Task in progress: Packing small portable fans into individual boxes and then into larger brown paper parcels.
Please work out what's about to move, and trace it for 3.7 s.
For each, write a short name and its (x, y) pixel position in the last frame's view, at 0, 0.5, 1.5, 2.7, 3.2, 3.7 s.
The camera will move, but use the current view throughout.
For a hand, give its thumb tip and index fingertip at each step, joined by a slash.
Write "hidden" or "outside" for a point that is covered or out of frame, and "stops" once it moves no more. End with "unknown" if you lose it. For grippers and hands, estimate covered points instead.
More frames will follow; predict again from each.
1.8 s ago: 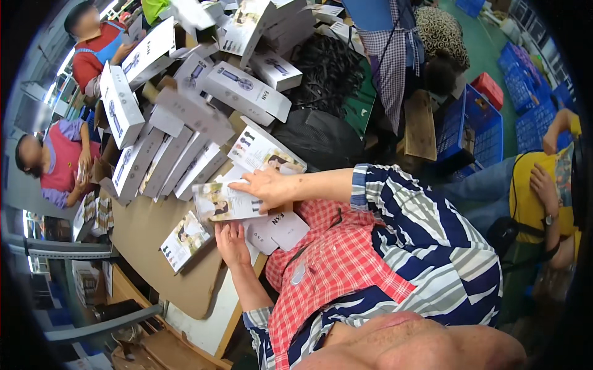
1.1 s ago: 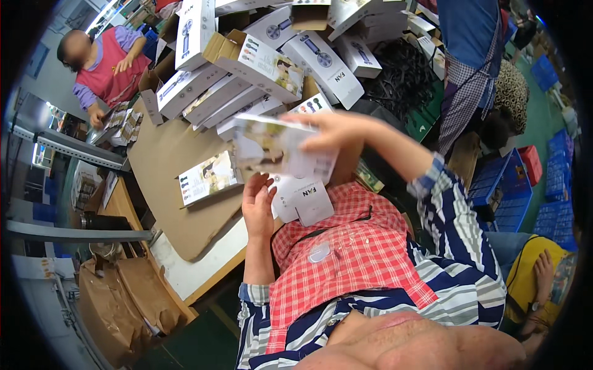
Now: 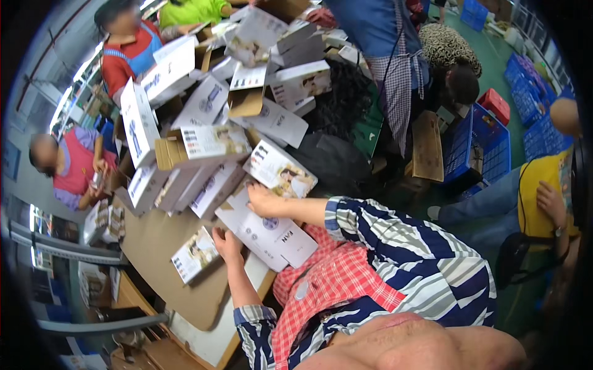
white fan box: (265, 227) (267, 238) (275, 240) (240, 218) hidden hidden
white fan box: hidden hidden (239, 209) (239, 209) (263, 230) (260, 232)
left hand: (229, 230)/(219, 224) (217, 235)/(214, 228) (252, 241)/(244, 219) (213, 251)/(205, 242) (232, 238)/(222, 227) (234, 235)/(210, 231)
right hand: (252, 204)/(252, 186) (246, 219)/(240, 201) (266, 214)/(259, 212) (245, 188)/(230, 165) (254, 214)/(253, 196) (250, 218)/(245, 191)

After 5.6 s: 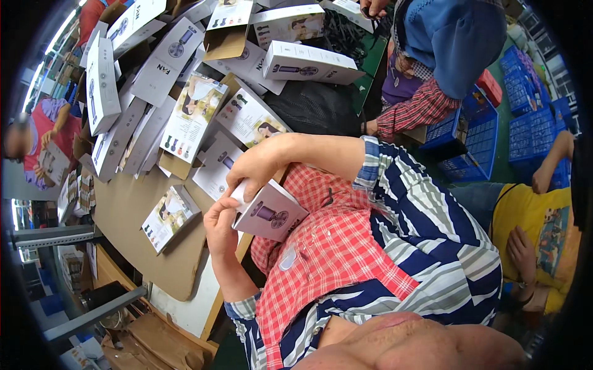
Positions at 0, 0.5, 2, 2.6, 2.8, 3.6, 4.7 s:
white fan box: (269, 211) (261, 211) (246, 228) (249, 230) (250, 225) hidden hidden
white fan box: (221, 166) (221, 166) (221, 166) (221, 166) (221, 166) (221, 166) (248, 193)
left hand: (231, 210)/(234, 201) (237, 219)/(230, 204) (246, 247)/(234, 230) (246, 244)/(235, 228) (246, 242)/(235, 225) (189, 243)/(186, 231) (210, 188)/(203, 182)
right hand: (247, 198)/(234, 189) (254, 209)/(225, 194) (260, 233)/(246, 215) (259, 230)/(245, 214) (259, 227)/(244, 212) (196, 37)/(185, 39) (226, 169)/(226, 145)

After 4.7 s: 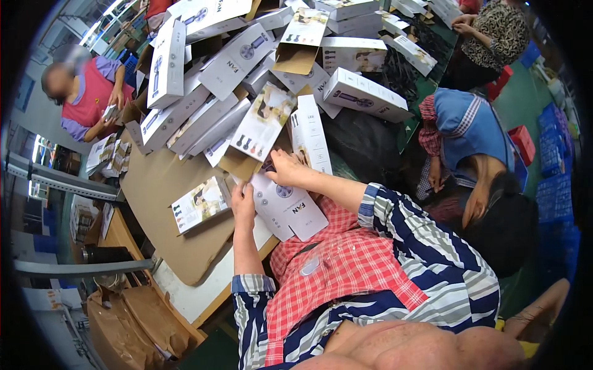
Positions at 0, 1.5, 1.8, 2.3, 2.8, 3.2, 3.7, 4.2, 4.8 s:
white fan box: (285, 199) (300, 213) (300, 219) (300, 218) (252, 35) hidden hidden hidden hidden
brown paper parcel: (119, 333) (119, 333) (119, 333) (119, 333) (119, 333) (119, 333) (119, 333) (144, 367) (128, 352)
left hand: (250, 184)/(245, 178) (264, 195)/(261, 170) (262, 205)/(266, 193) (277, 212)/(276, 194) (208, 206)/(200, 193) (240, 213)/(235, 198) (236, 229)/(231, 216) (157, 356)/(156, 356) (148, 356)/(148, 356)
right hand: (270, 172)/(276, 151) (288, 181)/(277, 172) (282, 190)/(272, 191) (289, 197)/(278, 184) (305, 56)/(294, 48) (286, 198)/(278, 194) (291, 219)/(283, 216) (291, 228)/(283, 227) (233, 230)/(209, 227)

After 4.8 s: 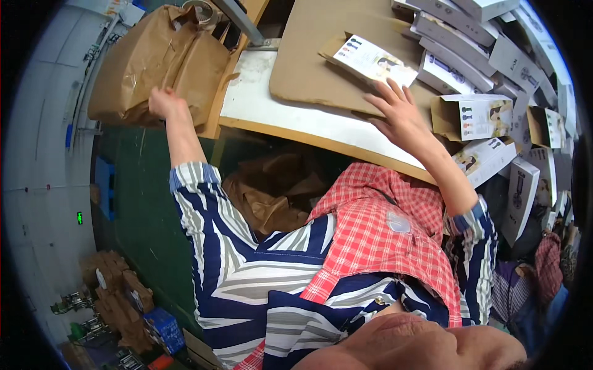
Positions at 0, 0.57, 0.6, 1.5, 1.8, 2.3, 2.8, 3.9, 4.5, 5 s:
white fan box: (373, 63) (367, 70) (364, 72) (529, 85) (530, 93) (533, 106) stops
brown paper parcel: (144, 69) (127, 86) (124, 88) (141, 61) (145, 61) (147, 63) (168, 39) (175, 45) (204, 13) (221, 33)
left hand: (155, 90)/(154, 91) (161, 92)/(158, 96) (161, 93)/(157, 96) (160, 101)/(157, 97) (155, 96)/(158, 97) (156, 88)/(161, 100) (225, 62)/(222, 81) (238, 95)/(243, 85) (196, 77)/(209, 65) (187, 110)/(198, 99)
right hand: (377, 119)/(372, 93) (393, 99)/(389, 64) (393, 103)/(389, 67) (517, 112)/(524, 100) (499, 108)/(503, 97) (455, 129)/(456, 121) (370, 121)/(365, 111) (245, 63)/(263, 42) (268, 50)/(276, 47) (294, 95)/(303, 97)

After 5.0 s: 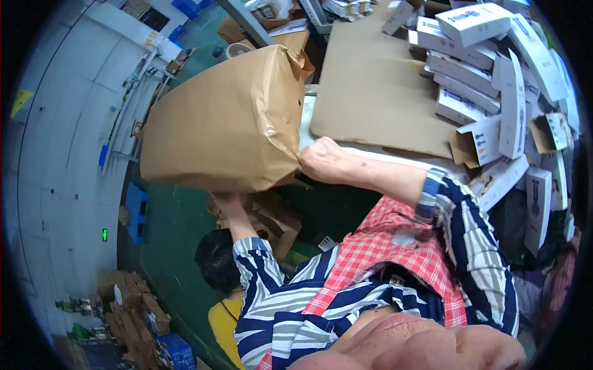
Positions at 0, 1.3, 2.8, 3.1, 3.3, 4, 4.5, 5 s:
white fan box: hidden hidden hidden hidden hidden (432, 163) (418, 152) (446, 159)
brown paper parcel: (222, 122) (290, 91) (307, 137) (292, 147) (301, 128) (309, 132) (292, 110) (289, 106)
left hand: (211, 191)/(217, 178) (215, 196)/(218, 187) (276, 165)/(263, 153) (238, 145)/(234, 140) (231, 126)/(232, 130) (228, 132)/(228, 131) (216, 138)/(217, 138) (216, 135)/(219, 134)
right hand: (308, 165)/(315, 164) (397, 188)/(391, 189) (411, 144)/(404, 143) (386, 137)/(378, 136) (378, 148)/(367, 155) (371, 185)/(359, 186) (422, 184)/(439, 155) (465, 186)/(474, 151)

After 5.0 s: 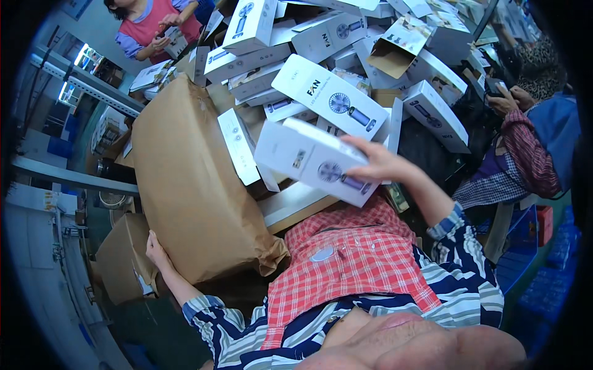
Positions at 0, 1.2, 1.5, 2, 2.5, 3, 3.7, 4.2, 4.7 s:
white fan box: (317, 162) (334, 98) (334, 98) (334, 98) (334, 98) (334, 98) (334, 98) (334, 98) hidden
brown paper parcel: (195, 185) (216, 196) (220, 211) (216, 206) (215, 214) (213, 203) (202, 175) (184, 166) (191, 167)
left hand: (150, 232)/(154, 230) (161, 224)/(162, 223) (172, 229)/(173, 226) (176, 243)/(174, 240) (176, 240)/(175, 238) (178, 236)/(179, 236) (177, 229)/(178, 230) (181, 245)/(182, 244) (181, 234)/(181, 233)
right hand: (350, 172)/(344, 137) (295, 158)/(285, 155) (183, 232)/(179, 230) (175, 238)/(175, 234) (172, 233)/(174, 230) (175, 231)/(178, 229) (181, 226)/(183, 226) (192, 248)/(195, 248) (181, 233)/(183, 232)

